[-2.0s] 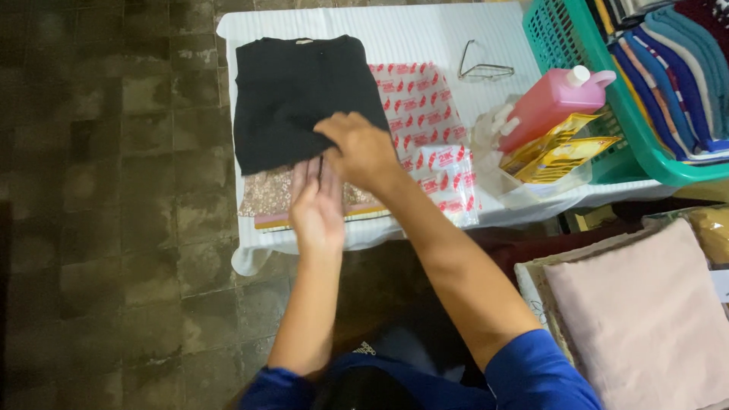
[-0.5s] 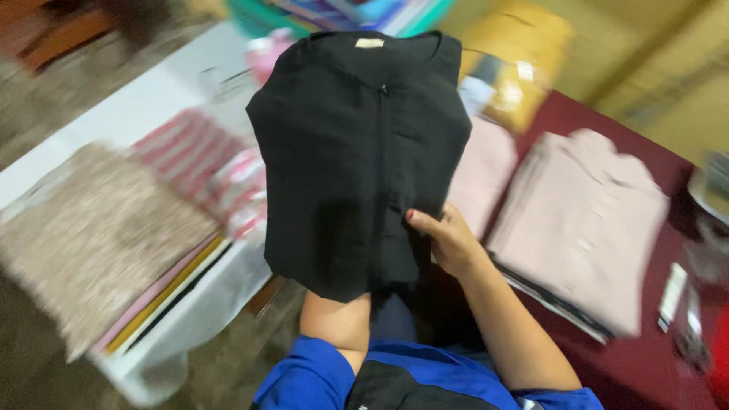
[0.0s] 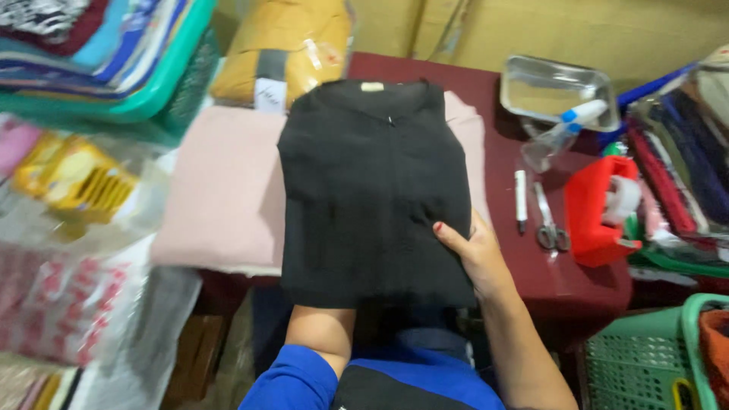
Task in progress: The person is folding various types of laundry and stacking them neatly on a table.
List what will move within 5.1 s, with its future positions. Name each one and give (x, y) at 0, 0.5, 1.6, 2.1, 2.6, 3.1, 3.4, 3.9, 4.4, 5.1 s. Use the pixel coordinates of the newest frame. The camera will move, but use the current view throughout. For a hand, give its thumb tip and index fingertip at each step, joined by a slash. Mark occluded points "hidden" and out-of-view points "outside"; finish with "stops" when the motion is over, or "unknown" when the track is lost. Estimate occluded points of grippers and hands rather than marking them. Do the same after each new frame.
folded black top: (376, 194) (420, 168) (439, 165) (437, 163) (436, 163) (435, 164) (442, 171) stops
left hand: (296, 170)/(322, 164) (340, 154)/(364, 155) (388, 187)/(361, 152) (383, 188)/(360, 155) (385, 193)/(362, 159) (384, 194)/(363, 161) (463, 235)/(461, 196) (463, 249)/(462, 214) (460, 247)/(457, 208) (390, 257)/(377, 220)
right hand: (435, 227)/(439, 199) (472, 197)/(476, 184) (485, 195)/(485, 185) (481, 194)/(485, 183) (480, 197)/(487, 184) (481, 194)/(491, 181) (492, 158)/(500, 153) (475, 139)/(496, 123) (410, 153)/(412, 127) (516, 231)/(506, 214)

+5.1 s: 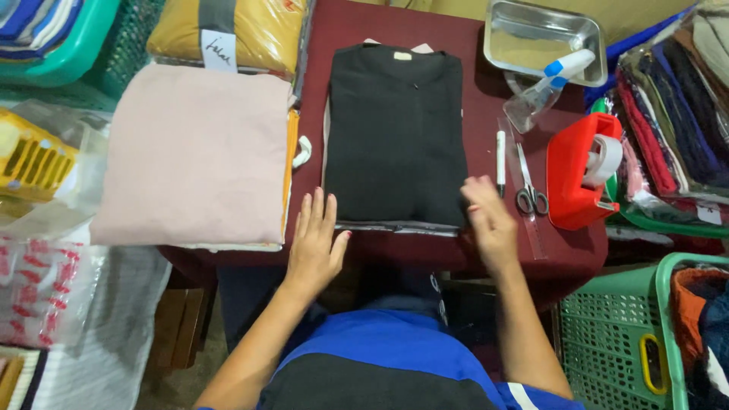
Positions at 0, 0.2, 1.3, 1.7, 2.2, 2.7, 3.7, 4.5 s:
folded black top: (395, 134) (395, 134) (395, 134) (395, 134) (395, 134) (395, 134) (400, 134) (412, 146)
clear spray bottle with white and blue nozzle: (542, 92) (542, 92) (542, 92) (539, 105) (540, 126) (485, 103) (459, 281) (474, 298)
left hand: (346, 234)/(331, 196) (325, 249)/(326, 222) (352, 271)/(363, 253) (355, 274)/(364, 257) (372, 254)/(383, 238) (399, 234)/(410, 208) (396, 186)/(396, 174) (400, 219)/(431, 191)
right hand: (474, 205)/(465, 187) (436, 193)/(438, 164) (460, 190)/(466, 173) (546, 99)/(568, 79) (526, 110)/(546, 83) (450, 86)/(459, 61) (430, 252)/(437, 236) (448, 270)/(453, 246)

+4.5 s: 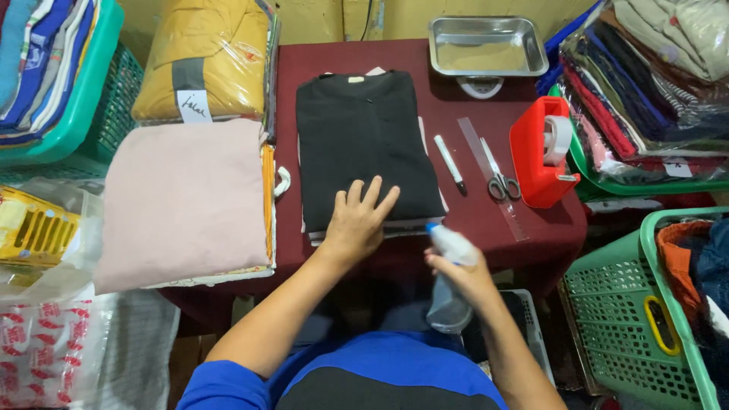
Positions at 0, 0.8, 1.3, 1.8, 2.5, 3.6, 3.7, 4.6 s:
clear spray bottle with white and blue nozzle: (452, 280) (425, 280) (425, 290) (396, 288) (427, 290) (480, 179) (485, 128) (470, 99)
left hand: (374, 220)/(395, 187) (375, 216)/(385, 184) (377, 220)/(395, 186) (377, 218)/(387, 182) (409, 223)/(420, 218) (395, 227)/(404, 190) (365, 230)/(366, 199) (312, 250)/(290, 226)
right hand: (431, 259)/(433, 234) (407, 260)/(413, 237) (405, 276)/(408, 256) (377, 264)/(379, 249) (418, 265)/(419, 249) (475, 150)/(479, 146) (475, 102)/(485, 95) (461, 187)/(464, 178)

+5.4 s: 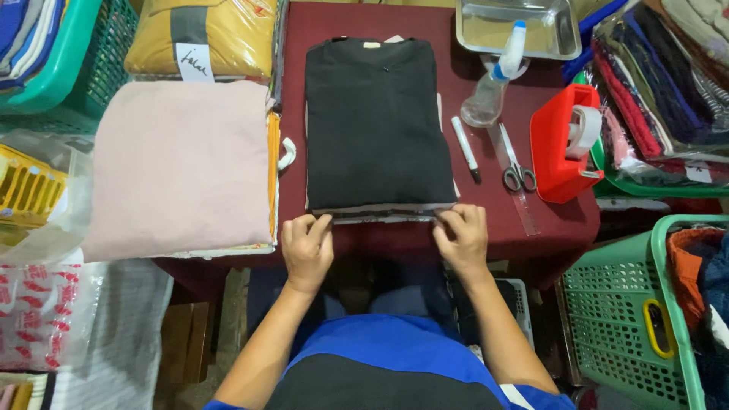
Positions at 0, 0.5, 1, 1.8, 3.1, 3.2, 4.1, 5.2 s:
left hand: (327, 227)/(328, 217) (319, 223)/(322, 221) (318, 216)/(321, 209) (321, 226)/(324, 215) (410, 195)/(408, 164) (409, 197)/(407, 166) (414, 200)/(412, 167) (316, 221)/(303, 195)
right hand: (441, 224)/(442, 218) (443, 219)/(444, 214) (444, 210)/(448, 196) (450, 215)/(457, 204) (417, 89)/(422, 74) (419, 77)/(424, 63) (357, 100)/(355, 71) (398, 187)/(390, 157)

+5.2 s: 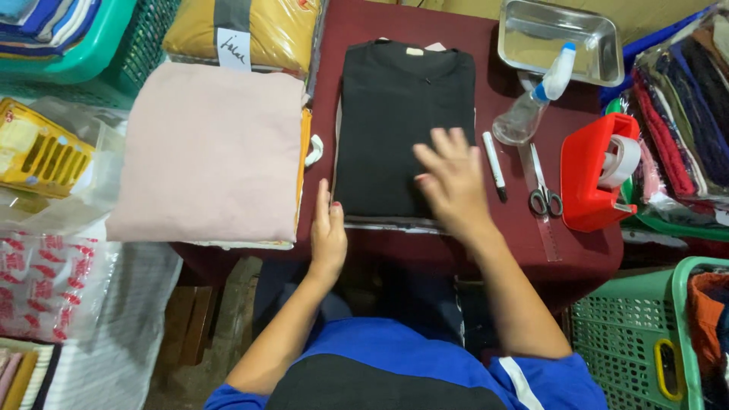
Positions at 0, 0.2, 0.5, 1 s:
left hand: (337, 205)/(327, 179) (336, 215)/(323, 190) (335, 221)/(325, 195) (342, 226)/(344, 222)
right hand: (424, 180)/(420, 150) (484, 186)/(483, 173) (476, 230)/(474, 230) (464, 228)/(463, 221)

